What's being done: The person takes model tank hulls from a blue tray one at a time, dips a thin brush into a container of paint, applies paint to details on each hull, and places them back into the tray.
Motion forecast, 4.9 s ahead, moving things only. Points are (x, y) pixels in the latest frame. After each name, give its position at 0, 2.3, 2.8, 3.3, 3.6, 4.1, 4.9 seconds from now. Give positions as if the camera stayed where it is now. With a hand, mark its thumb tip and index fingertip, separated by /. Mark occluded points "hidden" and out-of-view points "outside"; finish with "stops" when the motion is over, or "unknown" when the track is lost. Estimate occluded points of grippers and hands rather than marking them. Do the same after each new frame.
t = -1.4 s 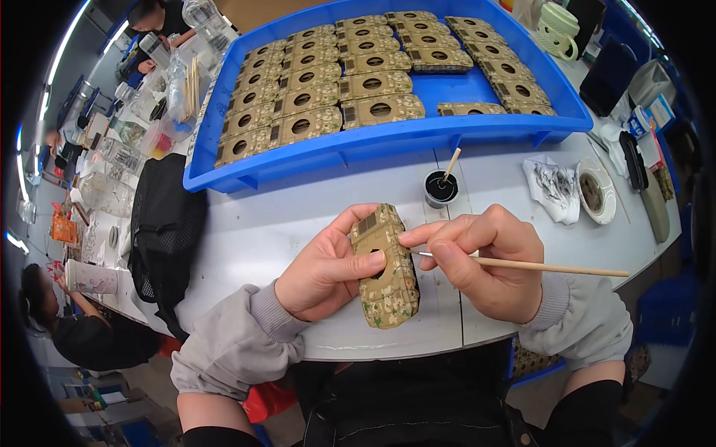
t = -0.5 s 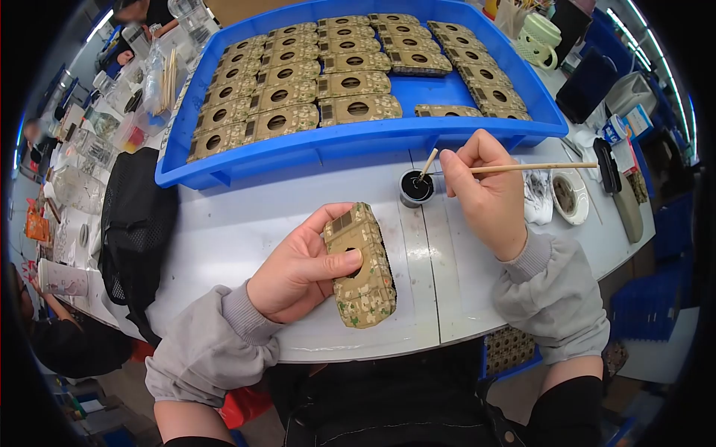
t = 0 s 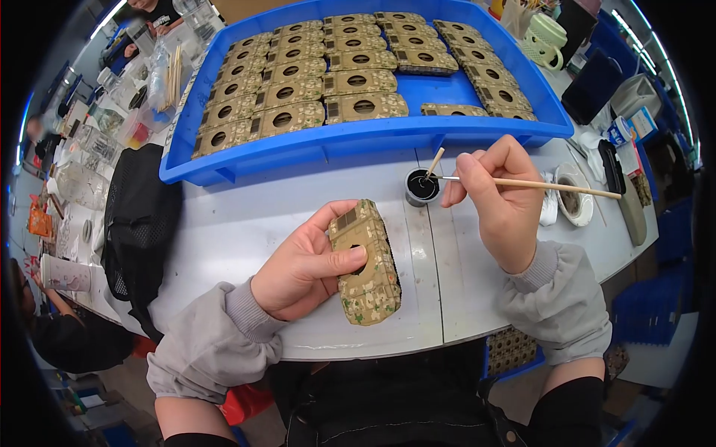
thin wooden paintbrush: (526, 184) hidden hidden (499, 274) (498, 235) (518, 173) (498, 185)
camouflage model tank hull: (365, 263) hidden (367, 260) (367, 261) (366, 262) (333, 228) (287, 214)

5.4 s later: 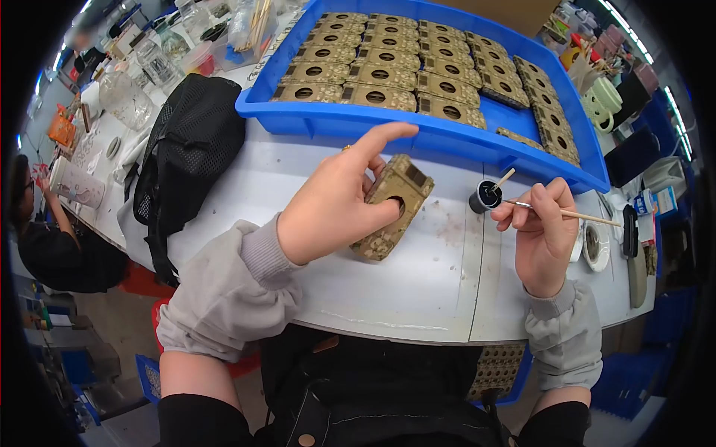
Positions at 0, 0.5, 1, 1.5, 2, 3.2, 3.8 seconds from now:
thin wooden paintbrush: (562, 212) (559, 255) (543, 276) (534, 274) (540, 270) (566, 172) (559, 174)
camouflage model tank hull: (392, 208) (376, 232) (513, 94) (522, 125) stops
camouflage model tank hull: (505, 89) (505, 89) (505, 89) (505, 89) (511, 92) (436, 221) (444, 236)
left hand: (387, 208)/(405, 145) (370, 205)/(392, 155) (506, 88)/(485, 65) (517, 117)/(498, 96) (513, 95)/(502, 80) (446, 264)/(447, 164) (442, 285)/(450, 189)
right hand: (540, 188)/(543, 207) (512, 236)/(524, 247) (481, 260)/(500, 274) (472, 260)/(492, 270) (479, 254)/(499, 267) (522, 172)/(525, 186) (512, 177)/(517, 192)

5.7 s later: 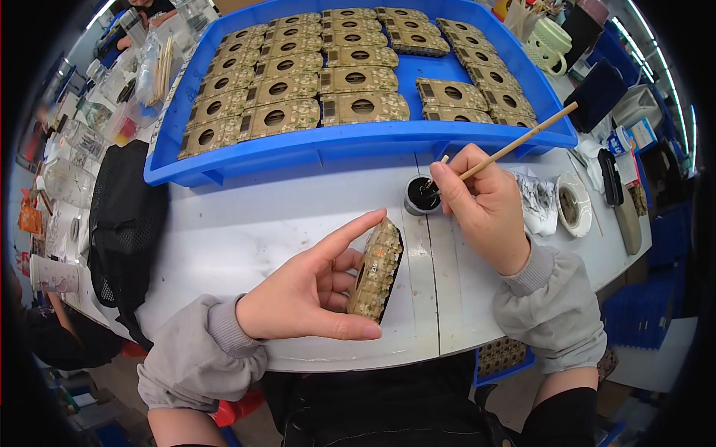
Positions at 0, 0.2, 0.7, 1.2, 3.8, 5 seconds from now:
thin wooden paintbrush: (501, 153) (509, 154) (502, 260) (497, 268) (498, 274) (515, 169)
camouflage model tank hull: (376, 272) (375, 270) (376, 301) (372, 306) (372, 306) (358, 262)
left hand: (369, 343)/(376, 215) (370, 339)/(375, 213) (366, 342)/(401, 246) (365, 347)/(405, 256) (361, 347)/(397, 264) (373, 345)/(352, 190)
right hand: (437, 174)/(449, 190) (444, 172)/(455, 187) (429, 271)/(453, 275) (415, 282)/(438, 285) (407, 290)/(431, 291) (444, 176)/(459, 192)

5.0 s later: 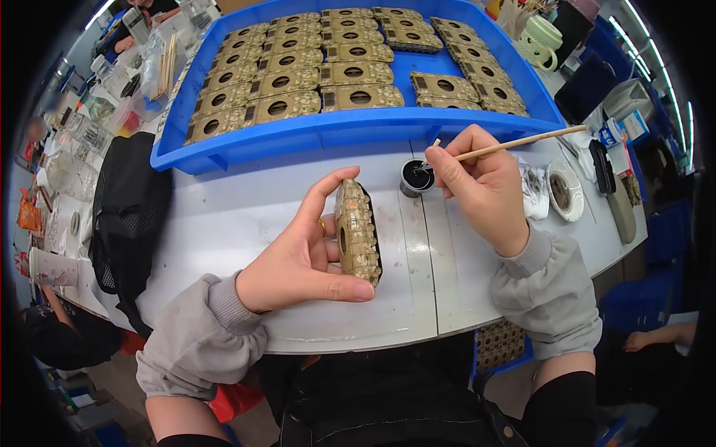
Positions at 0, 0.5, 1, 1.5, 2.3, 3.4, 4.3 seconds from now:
thin wooden paintbrush: (501, 146) (494, 140) (494, 141) (485, 228) (480, 254) (477, 267) hidden
left hand: (372, 310)/(351, 170) (373, 316)/(351, 175) (377, 314)/(351, 175) (375, 305)/(352, 181) (377, 302)/(347, 183) stops
right hand: (435, 155)/(450, 169) (431, 160)/(446, 174) (432, 160)/(445, 176) (424, 219)/(449, 213) (409, 245)/(433, 240) (403, 261)/(423, 254) unknown

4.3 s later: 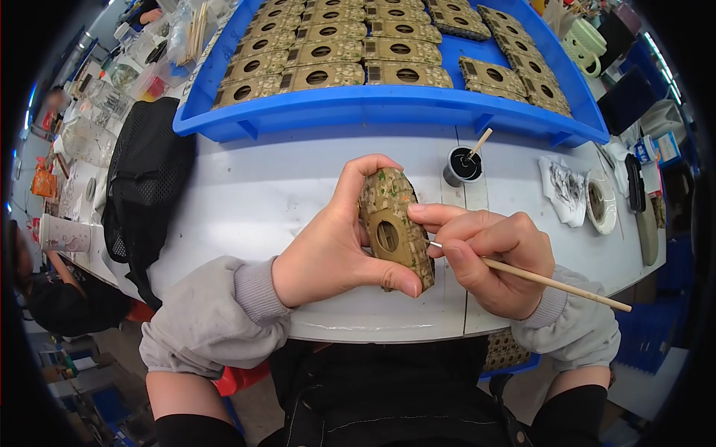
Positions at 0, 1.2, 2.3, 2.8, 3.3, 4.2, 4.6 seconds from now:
thin wooden paintbrush: hidden (534, 254) hidden (529, 260) (552, 219) (577, 158) (569, 163)
camouflage model tank hull: (396, 230) (399, 224) (398, 224) (398, 224) (397, 225) (390, 239) (377, 232)
left hand: (418, 298)/(393, 168) (412, 293)/(398, 164) (412, 293)/(399, 166) (413, 293)/(398, 166) (411, 293)/(398, 165) (378, 247)/(389, 145) (362, 229)/(355, 129)

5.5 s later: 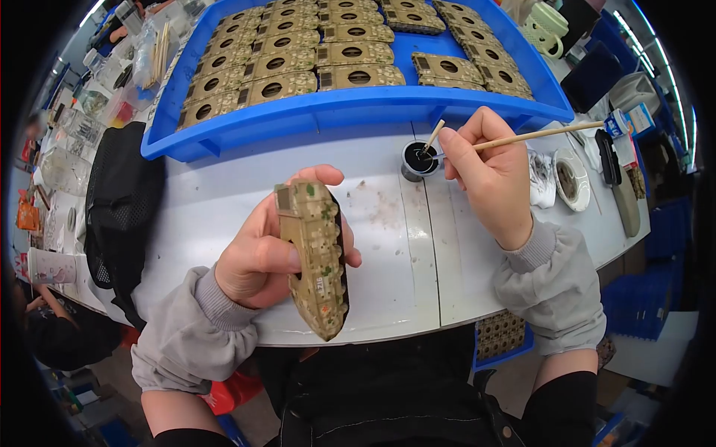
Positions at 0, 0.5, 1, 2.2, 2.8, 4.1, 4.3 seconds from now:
thin wooden paintbrush: (515, 139) (508, 137) (508, 139) (499, 248) (500, 253) hidden hidden
camouflage model tank hull: (313, 257) (325, 247) (327, 245) (348, 265) stops
left hand: (304, 250)/(336, 162) (301, 242)/(358, 179) (319, 187)/(342, 174) (362, 223)/(382, 194) (367, 228)/(386, 195) (361, 221)/(380, 194) (361, 221)/(380, 194)
right hand: (446, 139)/(462, 156) (441, 143)/(459, 160) (441, 144)/(456, 162) (404, 255)/(438, 259) (406, 260)/(436, 260) unknown

